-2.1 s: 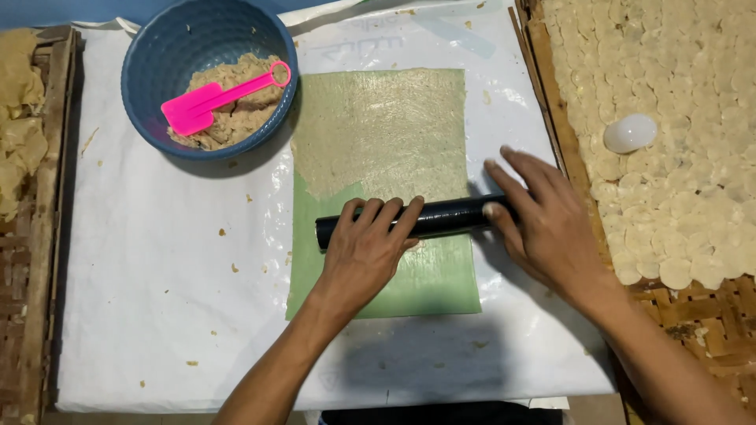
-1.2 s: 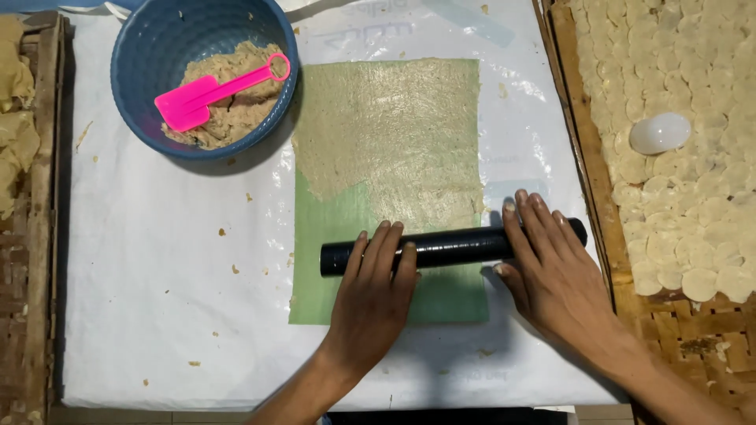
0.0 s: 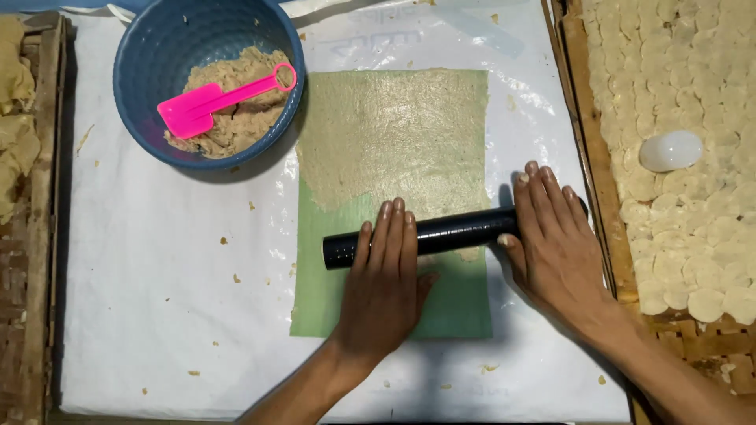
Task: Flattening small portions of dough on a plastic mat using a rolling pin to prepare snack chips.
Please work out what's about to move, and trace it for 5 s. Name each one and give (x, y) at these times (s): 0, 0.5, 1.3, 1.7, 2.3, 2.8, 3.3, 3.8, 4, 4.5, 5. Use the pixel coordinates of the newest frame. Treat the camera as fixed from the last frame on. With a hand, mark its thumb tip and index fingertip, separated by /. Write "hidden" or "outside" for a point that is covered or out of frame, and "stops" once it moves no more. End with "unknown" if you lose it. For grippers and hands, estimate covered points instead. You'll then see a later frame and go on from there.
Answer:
black rolling pin: (455, 231) (451, 194) (460, 233) (471, 278) (436, 232) (493, 269) (334, 233) (278, 266) stops
small scrap of dough: hidden hidden hidden (486, 202) (486, 202) (486, 202) (496, 196) (496, 181) (506, 177) (516, 179) (457, 236)
left hand: (438, 272)/(410, 217) (441, 180)/(400, 133) (455, 233)/(413, 181) (444, 309)/(434, 276) (429, 281)/(405, 246) (473, 332)/(447, 285) (362, 299)/(322, 265) (330, 314)/(290, 292) stops
right hand: (502, 236)/(522, 179) (492, 155)/(509, 105) (490, 220)/(505, 164) (536, 313)/(529, 265) (384, 212)/(385, 164) (507, 324)/(500, 272) (521, 234)/(497, 201) (515, 219)/(499, 180) (528, 214)/(511, 174) (533, 189)/(516, 177) (463, 242)/(470, 237)

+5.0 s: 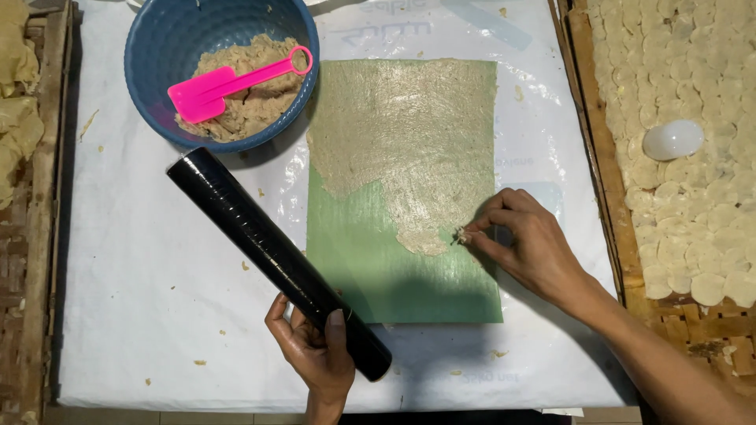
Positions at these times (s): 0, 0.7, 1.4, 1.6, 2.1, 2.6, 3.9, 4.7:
black rolling pin: (280, 262) (282, 262) (286, 260) (287, 261) (293, 265) (443, 243) (447, 253) (374, 162)
small scrap of dough: (461, 236) (440, 230) (444, 225) (446, 226) (445, 232) hidden hidden hidden
left hand: (333, 315)/(294, 290) (335, 316)/(295, 290) (339, 313)/(299, 288) (339, 313)/(298, 288) (342, 318)/(301, 293) (396, 251)/(417, 213) (413, 272)/(405, 231) (374, 189)/(335, 154)
right hand: (466, 242)/(473, 238) (449, 238)/(444, 227) (454, 233)/(443, 222) (450, 231)/(448, 224) (452, 242)/(447, 229) (504, 240)/(515, 200) (471, 333)/(454, 305) (365, 244)/(355, 207)

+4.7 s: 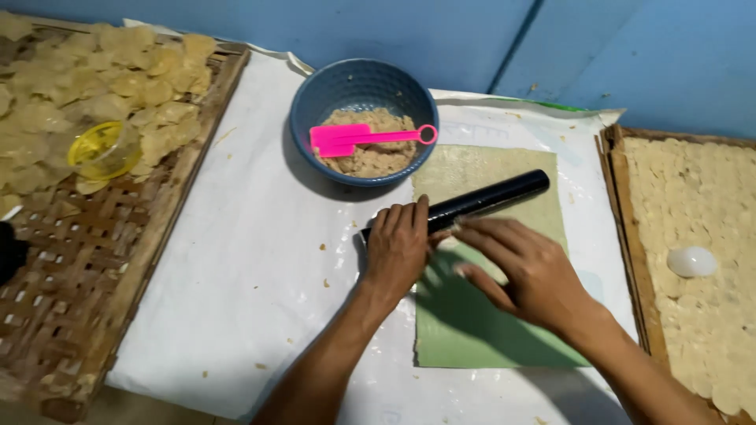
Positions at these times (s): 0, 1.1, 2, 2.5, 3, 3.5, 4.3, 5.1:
black rolling pin: (455, 211) (460, 186) (453, 187) (455, 187) (453, 187) (456, 191) stops
pink plastic spatula: (371, 138) (379, 101) (371, 134) (375, 134) (382, 141) (384, 124) (361, 132) (351, 139)
left hand: (448, 233)/(426, 198) (416, 194)/(381, 164) (412, 186)/(380, 160) (412, 189)/(380, 161) (411, 185)/(381, 158) (415, 190)/(384, 161) (367, 181)/(303, 179) (363, 166)/(319, 157)
right hand: (462, 264)/(457, 234) (378, 100)/(411, 106) (378, 148)/(383, 147) (378, 145)/(390, 147) (383, 136)/(392, 161) (395, 127)/(400, 137) (366, 152)/(366, 131) (348, 135)/(355, 159)

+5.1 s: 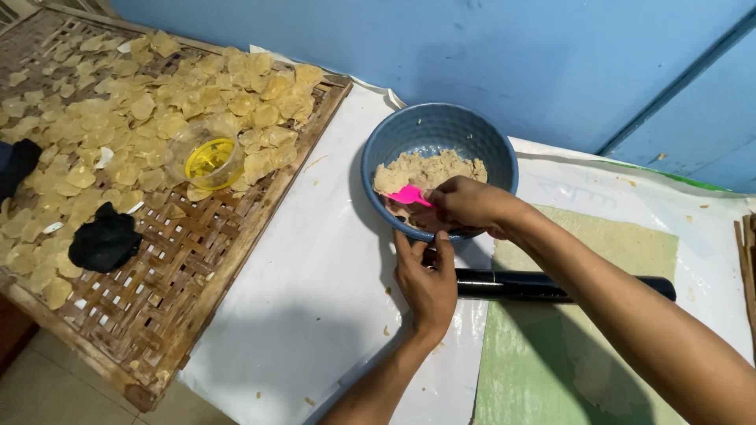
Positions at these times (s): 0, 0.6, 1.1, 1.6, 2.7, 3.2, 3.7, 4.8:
black rolling pin: (555, 287) (555, 287) (555, 287) (555, 287) (607, 281) (596, 268) (616, 297) (583, 330)
pink plastic spatula: (437, 198) (482, 200) stops
green plastic mat coated with thin dough: (579, 331) (579, 331) (579, 331) (579, 331) (579, 331) (579, 331) (579, 337) (593, 356)
lump of beige dough: hidden hidden (423, 186) (560, 222) (621, 371) (583, 345) (636, 372) (636, 372)
left hand: (445, 232)/(401, 213) (450, 232)/(402, 212) (446, 234)/(402, 213) (448, 241)/(400, 238) (542, 307)/(522, 274) (533, 302)/(508, 272) (539, 322)/(525, 281) (571, 305)/(547, 266)
right hand: (433, 192)/(435, 215) (462, 165)/(464, 156) (427, 197)/(432, 181) (536, 222)/(541, 203) (579, 343)/(573, 336) (555, 351)/(553, 324) outside (619, 293)/(620, 258)

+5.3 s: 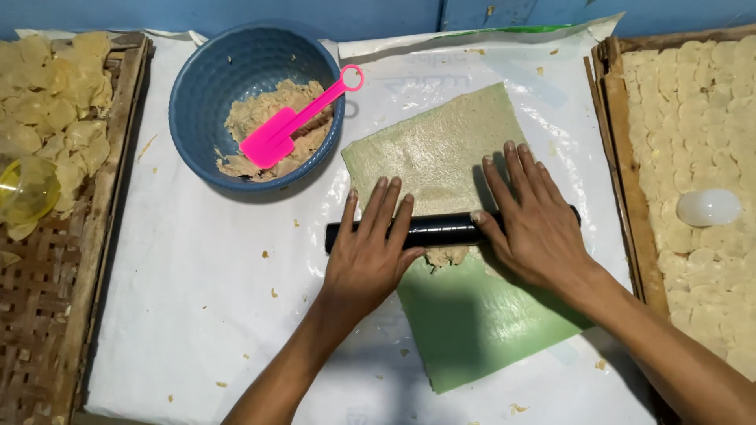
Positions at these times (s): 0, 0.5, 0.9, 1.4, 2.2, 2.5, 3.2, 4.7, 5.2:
black rolling pin: (452, 229) (445, 183) (448, 209) (456, 223) (459, 258) (458, 255) (465, 265) (452, 234) (458, 263)
left hand: (428, 249)/(407, 197) (413, 151)/(383, 109) (428, 215)/(398, 172) (428, 234)/(401, 187) (433, 270)/(414, 221) (417, 265)/(419, 236) (431, 280)/(431, 244) (423, 269)/(405, 221) (410, 293)/(404, 252)
right hand: (477, 215)/(491, 161) (487, 105)/(499, 77) (479, 180)/(492, 140) (485, 207)/(496, 159) (488, 231)/(496, 184) (482, 238)/(492, 188) (482, 249)/(487, 206) (463, 205)/(470, 157) (490, 272)/(486, 231)

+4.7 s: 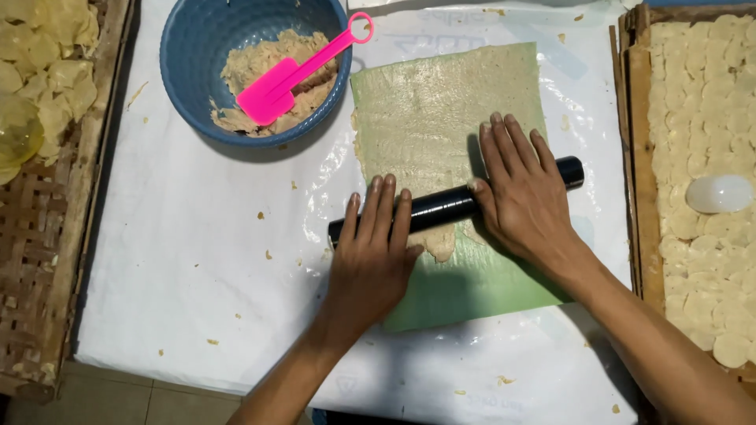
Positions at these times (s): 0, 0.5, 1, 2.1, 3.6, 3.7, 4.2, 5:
black rolling pin: (456, 204) (461, 234) (454, 191) (469, 232) (454, 160) (456, 180) (456, 168) (467, 208)
left hand: (424, 240)/(408, 189) (408, 265)/(405, 223) (418, 174)/(382, 137) (441, 278)/(404, 222) (431, 133)/(391, 91) (439, 181)/(399, 131) (434, 143)/(395, 104) (454, 232)/(415, 175)
right hand: (469, 177)/(480, 127) (491, 248)/(490, 205) (466, 127)/(472, 90) (488, 233)/(504, 176) (457, 101)/(479, 58) (454, 149)/(476, 100) (469, 108)/(484, 68) (478, 199)/(489, 148)

